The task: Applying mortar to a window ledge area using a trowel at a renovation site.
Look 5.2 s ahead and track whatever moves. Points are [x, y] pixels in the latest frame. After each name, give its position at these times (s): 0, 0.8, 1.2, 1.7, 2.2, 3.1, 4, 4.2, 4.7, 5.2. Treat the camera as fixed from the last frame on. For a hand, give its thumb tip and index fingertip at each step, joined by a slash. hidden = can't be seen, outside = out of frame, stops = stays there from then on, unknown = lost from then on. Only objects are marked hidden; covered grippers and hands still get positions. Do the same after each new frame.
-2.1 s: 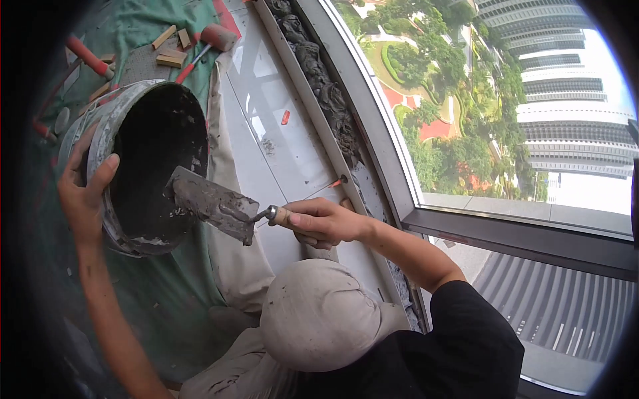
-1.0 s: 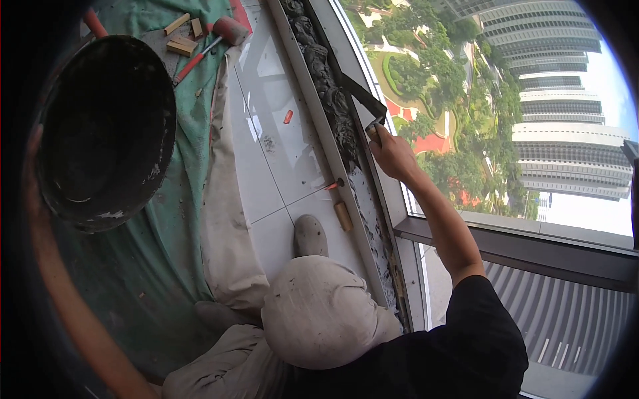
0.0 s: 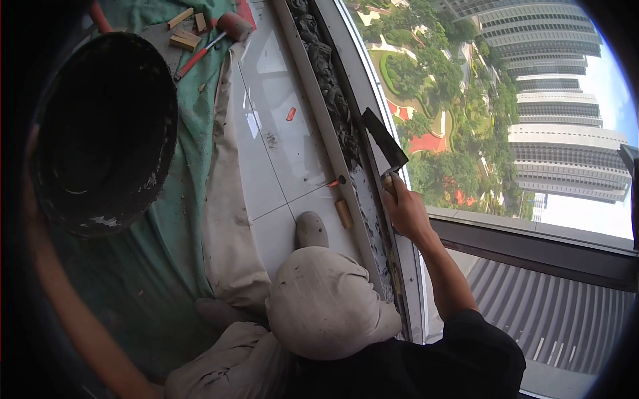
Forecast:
green and white bucket with dark interior: [105, 135] [98, 131] [86, 134] [85, 142] [86, 171] outside outside stops
steel trowel with wooden handle: [387, 152] [345, 124] [137, 162] [238, 153] [366, 177] [245, 248] hidden hidden hidden hidden
right hand: [385, 194]/[393, 175] [350, 179]/[346, 171] [187, 180]/[175, 160] [279, 163]/[273, 150] [390, 215]/[395, 213] [351, 300]/[382, 274] unknown

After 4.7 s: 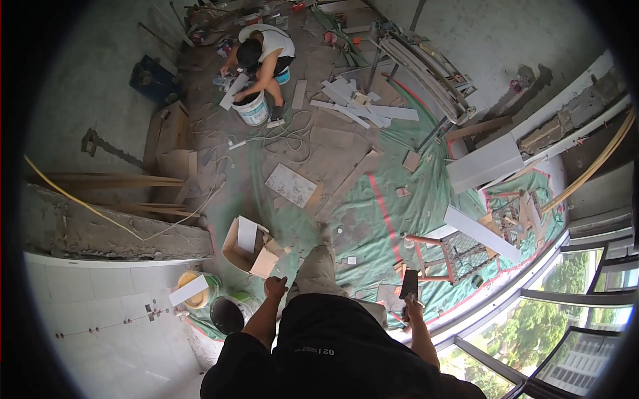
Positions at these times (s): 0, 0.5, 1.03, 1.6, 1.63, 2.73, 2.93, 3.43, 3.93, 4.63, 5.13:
steel trowel with wooden handle: [408, 290] [413, 223] [404, 163] [367, 46] [365, 43] outside outside outside [263, 3] [263, 8] [259, 3]
left hand: [287, 278]/[283, 281] [296, 195]/[295, 200] [293, 126]/[291, 131] [302, 72]/[301, 80] [302, 67]/[301, 75] [286, 23]/[286, 27] [277, 18]/[277, 23] [257, 10]/[258, 14] [273, 9]/[268, 17] [268, 14]/[263, 19] [268, 14]/[265, 19]
right hand: [405, 297]/[403, 304] [411, 230]/[410, 240] [403, 168]/[405, 179] [371, 50]/[373, 57] [369, 46]/[371, 52] outside outside/[310, 0] outside [267, 1]/[271, 0] [266, 8]/[269, 7] [263, 2]/[266, 1]

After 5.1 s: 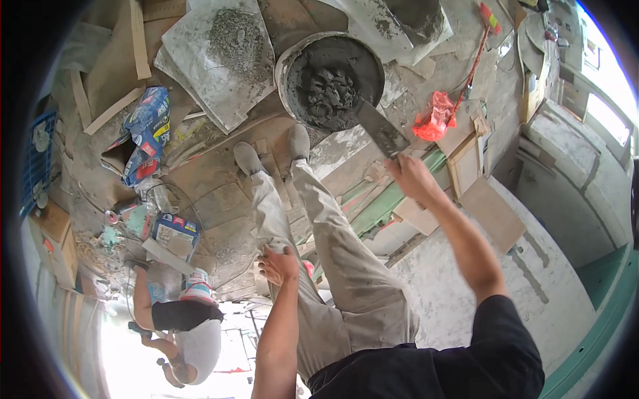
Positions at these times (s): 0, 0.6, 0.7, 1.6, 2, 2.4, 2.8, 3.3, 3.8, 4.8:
steel trowel with wooden handle: [385, 136] [340, 135] [345, 133] [350, 113] [368, 128] [338, 99] [338, 99] [338, 99] [337, 105] [312, 108]
red and white bucket of mortar: [330, 82] [330, 82] [330, 82] [330, 82] [330, 82] [330, 82] [330, 82] [330, 82] [327, 79] [317, 81]
left hand: [285, 248]/[263, 246] [290, 246]/[269, 246] [289, 247]/[268, 246] [288, 247]/[266, 246] [287, 247]/[266, 246] [281, 248]/[259, 244] [280, 251]/[258, 247] [285, 244]/[263, 242] [252, 275]/[248, 267] [402, 303]/[403, 299]
right hand: [386, 162]/[399, 166] [346, 130]/[356, 142] [356, 120]/[363, 130] [351, 99]/[350, 116] [391, 129]/[384, 147] [370, 93]/[362, 113] [342, 122]/[336, 119] [406, 93]/[399, 94] [384, 73]/[357, 77] [319, 68]/[315, 79]

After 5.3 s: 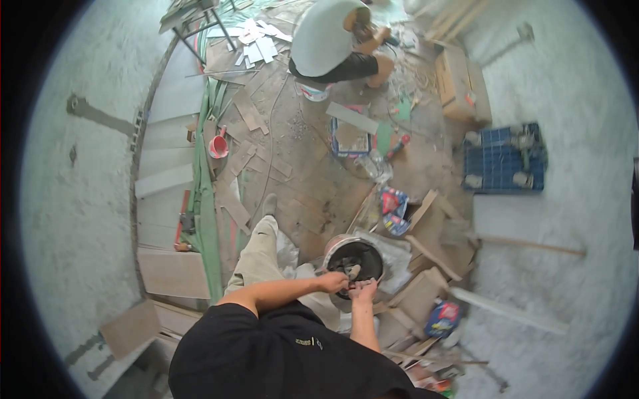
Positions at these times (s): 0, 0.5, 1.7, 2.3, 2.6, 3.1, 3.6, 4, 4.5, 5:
steel trowel with wooden handle: [352, 270] [305, 179] [242, 40] [248, 9] outside outside outside outside outside outside
red and white bucket of mortar: [353, 263] [312, 181] [256, 48] [259, 15] [275, 8] outside outside outside outside outside
left hand: [348, 283]/[346, 284] [334, 170]/[333, 198] [258, 30]/[258, 46] [261, 2]/[258, 13] outside/[271, 4] outside outside outside outside outside
right hand: [372, 278]/[368, 286] [338, 184]/[335, 190] [269, 43]/[266, 43] [268, 11]/[266, 11] [280, 6]/[278, 5] outside outside outside outside outside

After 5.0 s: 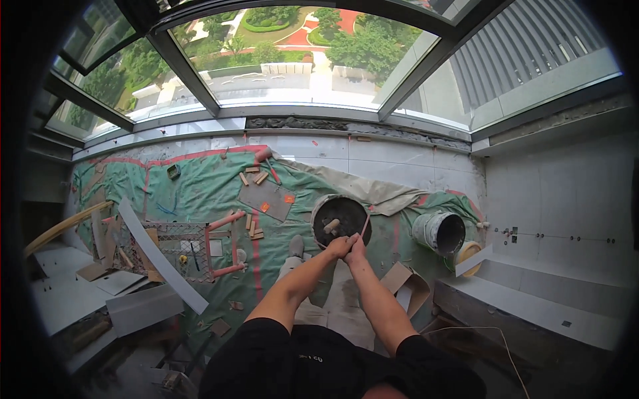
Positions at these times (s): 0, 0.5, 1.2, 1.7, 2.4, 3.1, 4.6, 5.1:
steel trowel with wooden handle: [332, 226] [310, 191] [311, 196] [328, 201] [335, 178] [340, 117] [274, 123] [260, 123]
red and white bucket of mortar: [340, 221] [319, 197] [326, 199] stops
left hand: [357, 234]/[350, 244] [340, 198]/[335, 203] [347, 266]/[328, 274] [341, 261]/[326, 268] [367, 235]/[359, 253] [385, 207]/[379, 218] [389, 186]/[387, 198] [388, 183]/[386, 194]
right hand: [358, 234]/[350, 236] [338, 201]/[335, 205] [326, 190]/[324, 206] [337, 196]/[340, 204] [347, 173]/[353, 169] [348, 121]/[357, 125] [281, 128]/[287, 126] [268, 127]/[273, 123]

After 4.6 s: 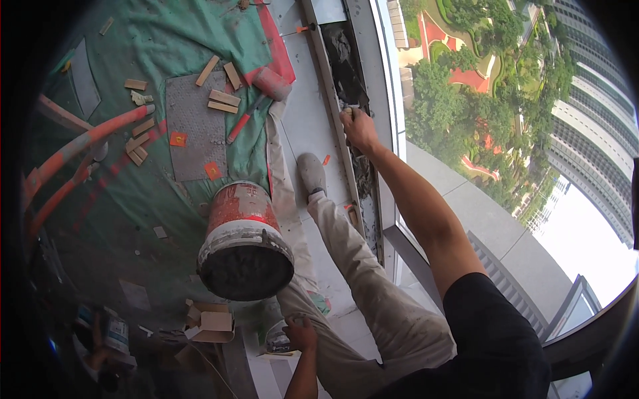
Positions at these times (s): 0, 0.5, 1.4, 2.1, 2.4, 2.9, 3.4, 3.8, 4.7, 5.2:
steel trowel with wooden handle: [348, 92] [343, 59] [362, 136] [371, 192] [384, 195] [376, 127] [382, 196] [365, 239] [260, 292] [276, 302]
left hand: [306, 318]/[291, 317] [310, 316]/[295, 316] [306, 318]/[292, 316] [303, 320]/[291, 318] [302, 321]/[289, 319] [303, 320]/[292, 318] [299, 320]/[288, 318] [300, 318]/[288, 317] [282, 327]/[274, 323] [284, 327]/[272, 322]
right hand: [341, 111]/[347, 118] [337, 81]/[347, 86] [359, 150]/[361, 161] [368, 207]/[373, 211] [382, 219]/[387, 224] [395, 126]/[393, 142] [395, 197]/[392, 210] [387, 243]/[387, 249] [265, 298]/[274, 302] [297, 315]/[295, 322]

